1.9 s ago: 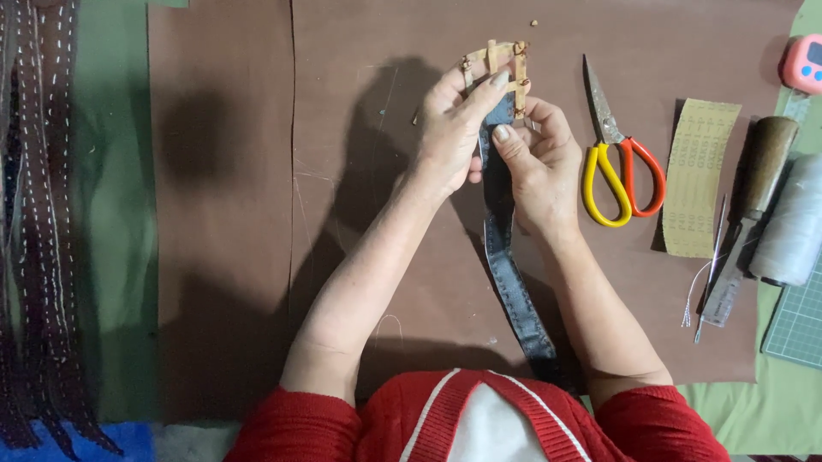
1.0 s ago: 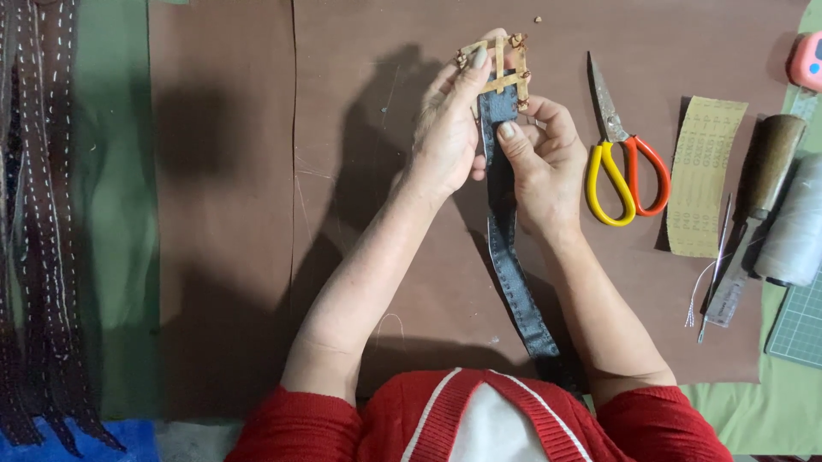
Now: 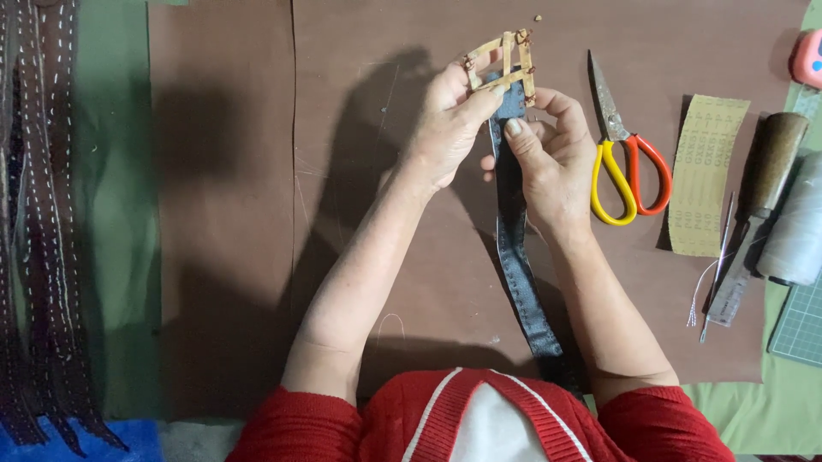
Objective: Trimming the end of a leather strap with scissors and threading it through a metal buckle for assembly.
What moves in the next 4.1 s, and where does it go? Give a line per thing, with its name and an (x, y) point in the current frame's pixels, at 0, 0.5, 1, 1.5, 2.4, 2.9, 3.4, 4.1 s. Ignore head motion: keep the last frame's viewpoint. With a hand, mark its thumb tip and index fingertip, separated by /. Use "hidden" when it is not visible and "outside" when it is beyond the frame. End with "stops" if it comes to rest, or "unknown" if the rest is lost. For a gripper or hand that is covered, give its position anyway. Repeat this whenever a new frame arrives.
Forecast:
black stitched leather strap: (511, 231) (516, 231) (518, 231) (521, 233) (538, 236) (529, 232) stops
left hand: (501, 92)/(507, 52) (494, 94)/(510, 45) (505, 82)/(514, 51) (498, 72)/(516, 51) (492, 81)/(514, 75) (497, 82)/(514, 77) (515, 79)/(518, 78) (508, 73)/(503, 85)

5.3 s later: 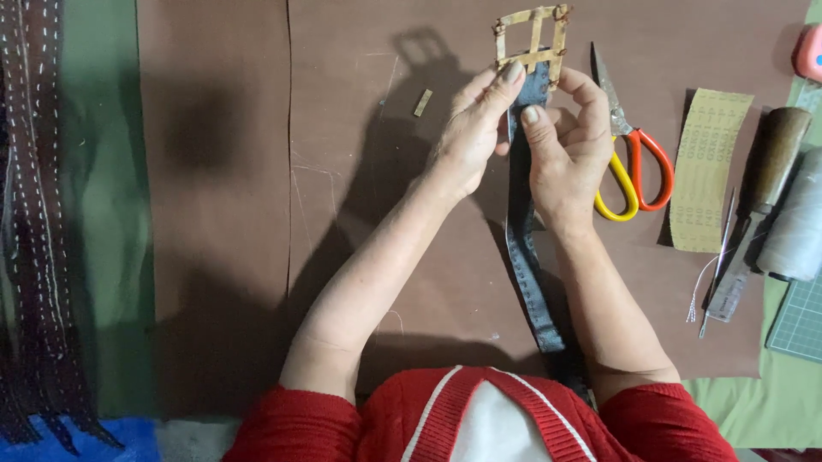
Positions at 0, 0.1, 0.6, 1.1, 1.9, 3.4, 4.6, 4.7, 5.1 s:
tan buckle frame with prong: (532, 45) (534, 45) (500, 43) (475, 39) (475, 46) (478, 57) (473, 59) (474, 60) (478, 64)
left hand: (519, 68)/(537, 73) (520, 67)/(538, 69) (499, 62)/(512, 59) (429, 35)/(491, 50) (453, 44)/(470, 50) (461, 47)/(472, 43) (458, 54)/(462, 74) (459, 56)/(466, 69) (467, 57)/(471, 70)
right hand: (526, 108)/(553, 77) (525, 108)/(552, 77) (507, 116)/(536, 82) (505, 120)/(519, 94) (503, 123)/(514, 96) (482, 118)/(491, 80) (522, 109)/(525, 99) (522, 109)/(526, 100) (510, 120)/(506, 107)

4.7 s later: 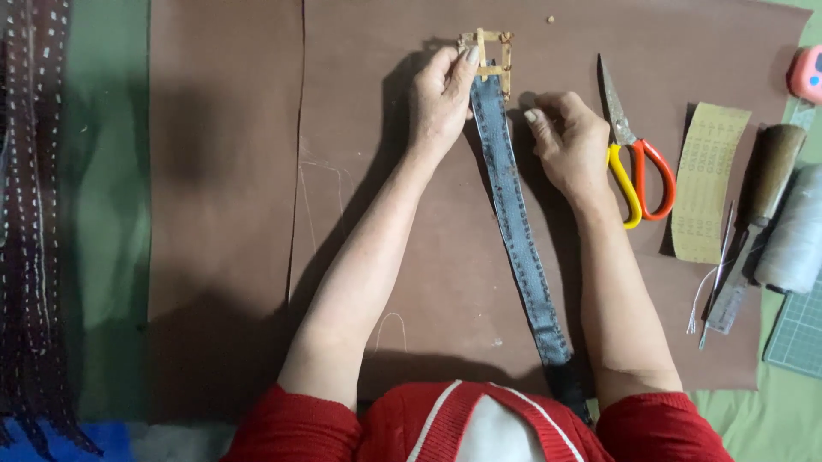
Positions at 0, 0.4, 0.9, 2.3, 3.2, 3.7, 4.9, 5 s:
black stitched leather strap: (515, 225) (517, 229) (515, 230) (517, 235) (512, 233) (514, 238) stops
tan buckle frame with prong: (487, 62) (491, 65) (490, 67) (495, 65) (497, 67) (498, 70) stops
left hand: (473, 56)/(478, 71) (482, 58)/(484, 72) (480, 58)/(480, 78) (487, 55)/(479, 81) (485, 55)/(475, 84) (488, 58)/(477, 89) stops
right hand: (531, 112)/(535, 104) (519, 123)/(515, 110) (521, 118)/(519, 107) (516, 109)/(528, 86) (495, 119)/(510, 92) (494, 121)/(506, 97) stops

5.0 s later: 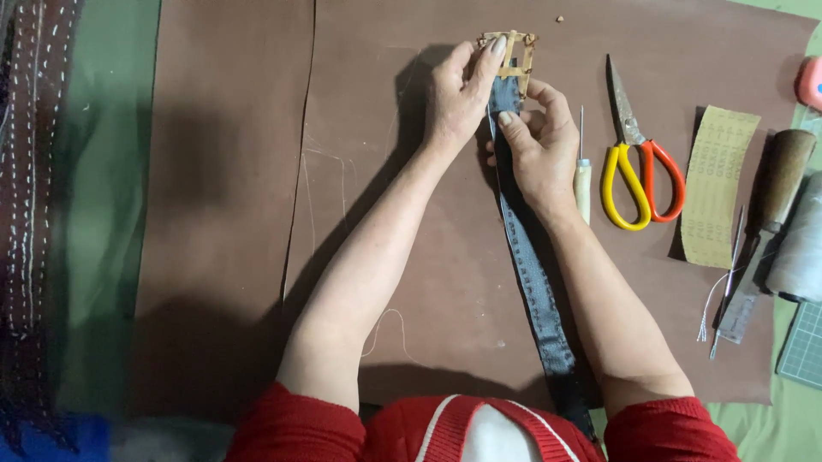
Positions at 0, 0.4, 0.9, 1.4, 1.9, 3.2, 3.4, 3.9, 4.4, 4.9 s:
left hand: (500, 46)/(487, 80) (498, 50)/(498, 76) (502, 52)/(506, 59) (498, 47)/(505, 67) (509, 55)/(510, 72) (499, 52)/(517, 40) (500, 53)/(516, 46) (506, 44)/(495, 84) stops
right hand: (500, 113)/(518, 87) (501, 112)/(519, 88) (502, 111)/(517, 88) (504, 109)/(524, 86) (504, 108)/(527, 86) (504, 110)/(534, 80) stops

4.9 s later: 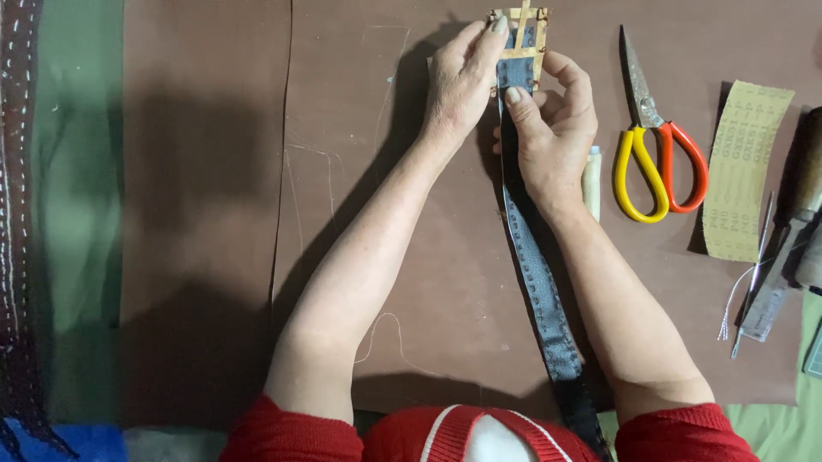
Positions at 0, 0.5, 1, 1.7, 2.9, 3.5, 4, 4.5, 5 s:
left hand: (502, 22)/(495, 65) (507, 73)/(525, 32) (511, 57)/(518, 24) (505, 17)/(519, 45) (484, 15)/(492, 49) (501, 23)/(477, 60) (519, 32)/(514, 57) (507, 28)/(510, 58) (517, 49)/(515, 66)
right hand: (510, 89)/(541, 61) (511, 88)/(540, 59) (512, 88)/(539, 59) (512, 89)/(539, 61) (504, 95)/(538, 76) (515, 88)/(529, 67) (529, 79)/(536, 57) (528, 80)/(532, 61) (548, 67)/(544, 55)

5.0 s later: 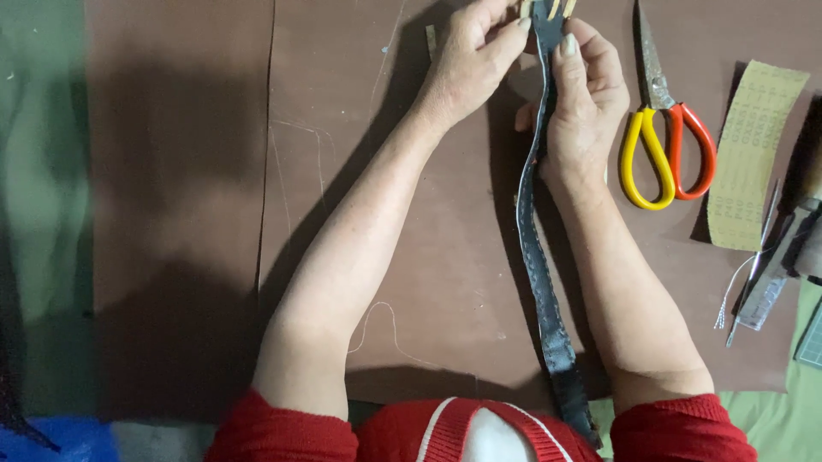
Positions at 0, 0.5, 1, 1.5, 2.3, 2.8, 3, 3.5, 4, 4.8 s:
black stitched leather strap: (528, 204) (524, 208) (525, 211) (542, 211) (538, 211) (539, 211) (539, 211) (536, 213) (552, 216) (554, 221)
tan buckle frame with prong: (550, 5) (535, 5) (524, 1) outside outside (526, 8) (536, 5) (516, 1) outside outside
left hand: (530, 20)/(527, 39) (498, 11)/(515, 12) outside/(490, 25) (521, 25)/outside outside (513, 6)/outside (525, 11)/outside outside outside outside
right hand: (565, 41)/(559, 28) (542, 54)/(538, 32) (535, 63)/(526, 37) (550, 55)/(546, 25) (547, 51)/(549, 22) (546, 54)/(524, 42) (546, 53)/(522, 39) (536, 61)/(531, 35) (546, 60)/(531, 60) (533, 72)/(521, 81)

